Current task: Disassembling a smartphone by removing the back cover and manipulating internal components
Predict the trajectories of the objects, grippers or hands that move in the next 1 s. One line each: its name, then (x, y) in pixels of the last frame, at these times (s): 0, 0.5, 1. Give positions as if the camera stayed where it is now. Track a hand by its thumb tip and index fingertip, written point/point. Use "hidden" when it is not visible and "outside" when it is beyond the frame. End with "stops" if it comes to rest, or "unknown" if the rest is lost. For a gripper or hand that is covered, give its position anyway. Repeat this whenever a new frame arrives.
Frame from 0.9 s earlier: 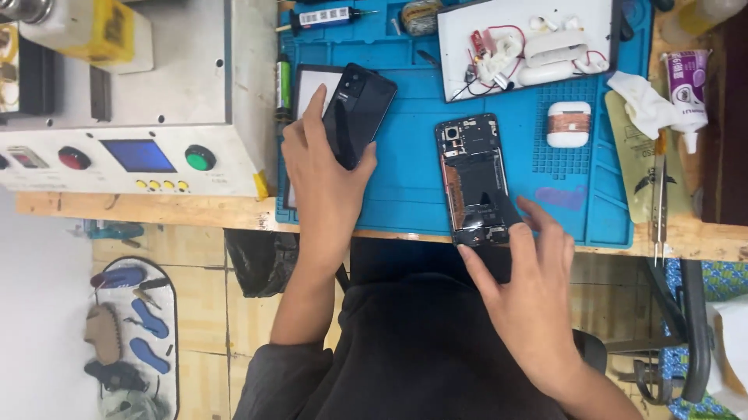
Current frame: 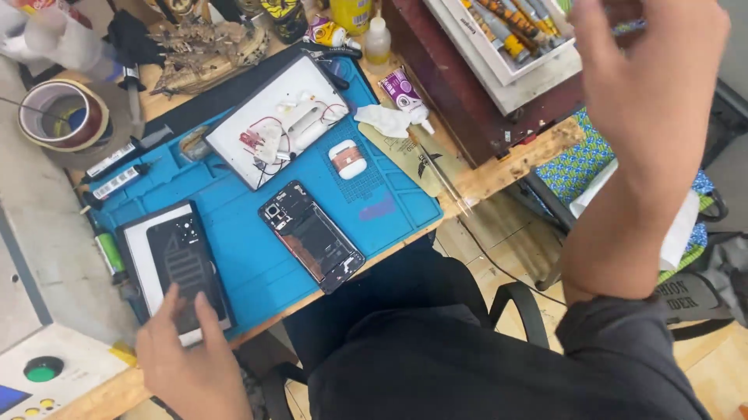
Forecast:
left hand: (199, 298)/(173, 287) (256, 302)/(232, 293) (343, 283)/(319, 264)

